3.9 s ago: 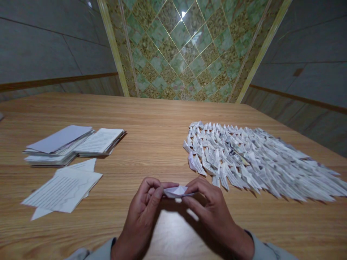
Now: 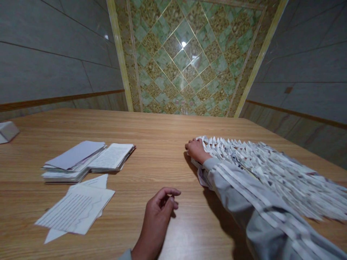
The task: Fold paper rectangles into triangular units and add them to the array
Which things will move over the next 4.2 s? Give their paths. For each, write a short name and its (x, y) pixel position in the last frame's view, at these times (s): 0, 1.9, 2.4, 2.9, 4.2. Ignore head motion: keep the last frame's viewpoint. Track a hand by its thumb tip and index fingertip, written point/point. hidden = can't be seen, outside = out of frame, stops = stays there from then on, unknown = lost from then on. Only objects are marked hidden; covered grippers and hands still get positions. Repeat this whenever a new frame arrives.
lavender paper rectangle: (76, 154) hidden hidden (124, 152) (192, 217)
right hand: (185, 151)/(185, 146) (189, 249)/(186, 257) (191, 250)/(187, 258) (196, 230)/(187, 223) (203, 231)/(202, 238)

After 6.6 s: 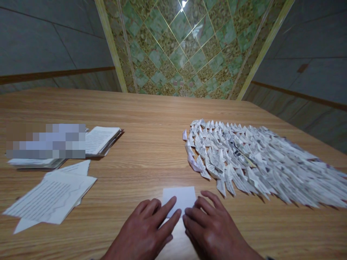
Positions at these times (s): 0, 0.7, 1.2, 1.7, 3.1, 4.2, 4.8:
lavender paper rectangle: (179, 200) (179, 202) (179, 198) (179, 198) (183, 209) (179, 209) (176, 211)
left hand: (166, 233)/(180, 213) (166, 227)/(170, 220) (177, 215)/(178, 217) (178, 212)/(178, 214) (172, 208)/(175, 205) (171, 213)/(173, 197) (171, 221)/(177, 191)
right hand: (184, 218)/(186, 224) (187, 221)/(195, 228) (182, 215)/(187, 220) (180, 209)/(185, 215) (191, 205)/(193, 215) (184, 204)/(188, 209) (186, 205)/(182, 201)

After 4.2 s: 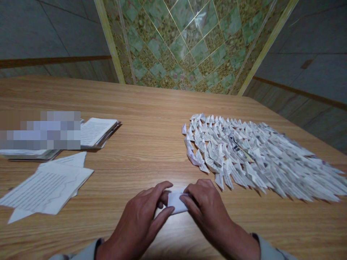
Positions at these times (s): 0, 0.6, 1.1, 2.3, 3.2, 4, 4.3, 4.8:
left hand: (169, 205)/(172, 189) (169, 212)/(176, 184) (164, 214)/(174, 182) (172, 249)/(180, 212) (171, 253)/(180, 212) (167, 219)/(167, 215) (169, 209)/(166, 213) (169, 207)/(171, 185)
right hand: (183, 197)/(185, 201) (184, 198)/(180, 193) (182, 197)/(180, 190) (183, 196)/(178, 191) (182, 191)/(179, 192) (178, 200)/(177, 200) stops

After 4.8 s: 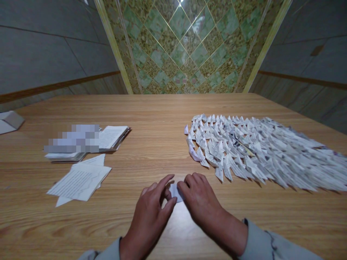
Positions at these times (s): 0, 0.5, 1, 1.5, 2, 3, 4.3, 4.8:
lavender paper rectangle: (176, 192) (176, 194) (175, 194) (176, 193) (178, 190) (177, 186) stops
left hand: (173, 197)/(175, 178) (171, 199)/(176, 197) (169, 212)/(178, 207) (173, 202)/(167, 202) (175, 197)/(174, 186) (174, 196)/(174, 178) (167, 203)/(175, 199) (171, 209)/(180, 197)
right hand: (181, 191)/(180, 191) (182, 190)/(180, 191) (183, 191)/(181, 192) (182, 194)/(181, 192) (181, 192)/(176, 183) (181, 189)/(183, 193) (185, 188)/(187, 191) (185, 187)/(189, 189)

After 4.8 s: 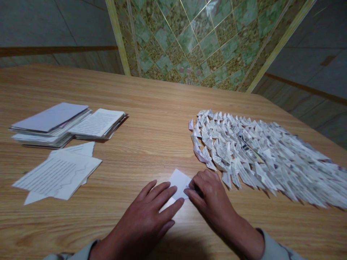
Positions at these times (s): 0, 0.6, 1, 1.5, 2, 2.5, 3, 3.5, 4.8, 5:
left hand: (170, 213)/(183, 202) (169, 212)/(183, 202) (168, 211)/(184, 202) (175, 212)/(186, 203) (176, 218)/(183, 198) (175, 222)/(185, 198) (174, 213)/(186, 198) (176, 203)/(181, 200) (177, 187)/(174, 192) (177, 188)/(173, 191)
right hand: (187, 189)/(192, 193) (187, 186)/(193, 191) (188, 187)/(192, 190) (189, 205)/(192, 206) (184, 203)/(182, 200) (187, 198)/(185, 194) (187, 197)/(185, 197) (187, 193)/(186, 193) stops

